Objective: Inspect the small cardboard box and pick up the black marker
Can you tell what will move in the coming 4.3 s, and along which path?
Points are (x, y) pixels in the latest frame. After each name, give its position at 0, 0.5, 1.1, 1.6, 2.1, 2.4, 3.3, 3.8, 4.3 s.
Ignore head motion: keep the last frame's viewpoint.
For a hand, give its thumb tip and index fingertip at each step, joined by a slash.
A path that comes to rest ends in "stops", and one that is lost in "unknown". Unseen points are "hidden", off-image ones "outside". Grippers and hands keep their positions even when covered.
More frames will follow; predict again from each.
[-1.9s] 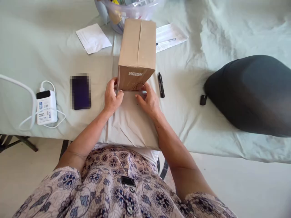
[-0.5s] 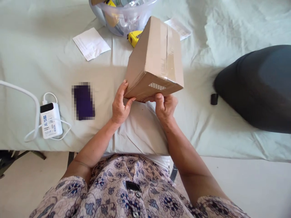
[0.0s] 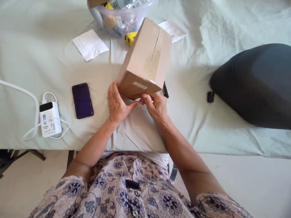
small cardboard box with scribbled corner: (146, 59) (144, 59) (145, 59) (140, 59) (143, 70) (145, 73) (159, 77) (161, 84) (144, 70)
left hand: (141, 101)/(114, 80) (139, 97)/(112, 80) (137, 94)/(112, 78) (128, 93)/(112, 76) (131, 92)/(126, 82) (132, 93)/(129, 86) (135, 98)/(130, 94) (137, 104)/(127, 85) (126, 96)/(115, 78)
right hand: (142, 95)/(139, 97) (136, 98)/(132, 100) (137, 98)/(133, 99) (146, 95)/(156, 80) (146, 104)/(160, 74) (152, 103)/(164, 74) (191, 80)/(195, 63) (204, 75)/(191, 71) (177, 83)/(182, 68)

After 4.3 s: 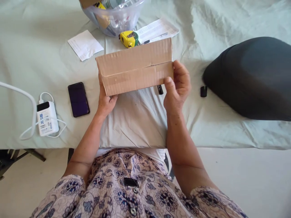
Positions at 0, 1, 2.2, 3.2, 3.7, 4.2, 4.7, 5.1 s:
small cardboard box with scribbled corner: (135, 67) (123, 69) (124, 73) (125, 68) (125, 67) (128, 69) stops
left hand: (120, 93)/(109, 76) (120, 95)/(87, 74) (98, 83)/(90, 73) (116, 90)/(100, 83) (123, 89)/(96, 80) (105, 84)/(99, 79) (106, 86)/(100, 84) (105, 93)/(102, 88)
right hand: (167, 78)/(171, 64) (140, 93)/(157, 70) (150, 84)/(152, 71) (135, 92)/(147, 89) (135, 90)/(147, 86) (156, 79)/(154, 84) (146, 91)/(150, 90) (145, 93)/(146, 91)

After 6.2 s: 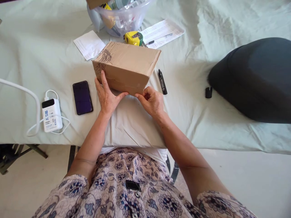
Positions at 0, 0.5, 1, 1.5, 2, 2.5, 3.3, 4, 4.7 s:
small cardboard box with scribbled corner: (126, 67) (126, 65) (126, 65) (129, 63) (136, 68) (134, 66) (132, 63) (130, 64) (124, 65)
left hand: (129, 93)/(103, 71) (137, 95)/(118, 76) (138, 93)/(128, 78) (136, 96)/(126, 82) (132, 96)/(127, 82) (123, 91)/(118, 76) (124, 92)/(115, 82) (128, 91)/(108, 77) (124, 90)/(99, 76)
right hand: (136, 94)/(145, 98) (132, 96)/(135, 100) (130, 91)/(137, 76) (134, 91)/(145, 73) (164, 77)/(162, 73) (153, 82)/(153, 77) (139, 91)/(147, 90) (132, 92)/(144, 90) (138, 95)/(139, 96)

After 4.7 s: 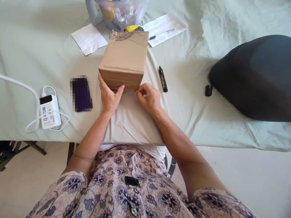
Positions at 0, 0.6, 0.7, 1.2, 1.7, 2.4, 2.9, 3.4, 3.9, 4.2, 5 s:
small cardboard box with scribbled corner: (124, 61) (122, 61) (123, 61) (133, 63) (134, 63) (129, 64) (129, 65) (128, 61) (129, 60) (127, 61) (119, 61)
left hand: (124, 86)/(99, 72) (128, 87)/(109, 68) (128, 88)/(108, 68) (135, 99)/(122, 72) (122, 88)/(121, 76) (108, 80)/(110, 74) (106, 80)/(101, 67) (110, 85)/(105, 83) (122, 86)/(102, 78) (122, 85)/(99, 78) (108, 87)/(92, 75)
right hand: (138, 92)/(139, 93) (132, 91)/(135, 73) (132, 93)/(132, 76) (131, 95)/(122, 86) (146, 83)/(145, 69) (157, 76)/(157, 65) (160, 76)/(156, 67) (147, 83)/(148, 82) (136, 85)/(148, 81) (137, 85)/(147, 82) (141, 90)/(142, 91)

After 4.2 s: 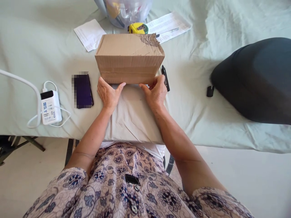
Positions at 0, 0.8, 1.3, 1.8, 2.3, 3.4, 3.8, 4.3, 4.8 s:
small cardboard box with scribbled corner: (130, 59) (122, 58) (119, 59) (128, 58) (134, 60) (132, 60) (131, 60) stops
black marker: (165, 78) (165, 78) (165, 78) (165, 78) (165, 78) (165, 78) (165, 78) (164, 76) (174, 67)
left hand: (124, 83)/(101, 75) (109, 85)/(94, 72) (120, 81)/(107, 65) (135, 92)/(126, 73) (136, 87)/(128, 80) (123, 80)/(117, 71) (123, 81)/(116, 71) (121, 81)/(114, 70) (120, 81)/(114, 70)
right hand: (140, 83)/(149, 80) (143, 89)/(143, 90) (133, 96)/(128, 95) (131, 91)/(134, 80) (158, 75)/(153, 70) (141, 79)/(143, 72) (141, 79)/(144, 69) (160, 82)/(159, 77) (169, 75)/(169, 66)

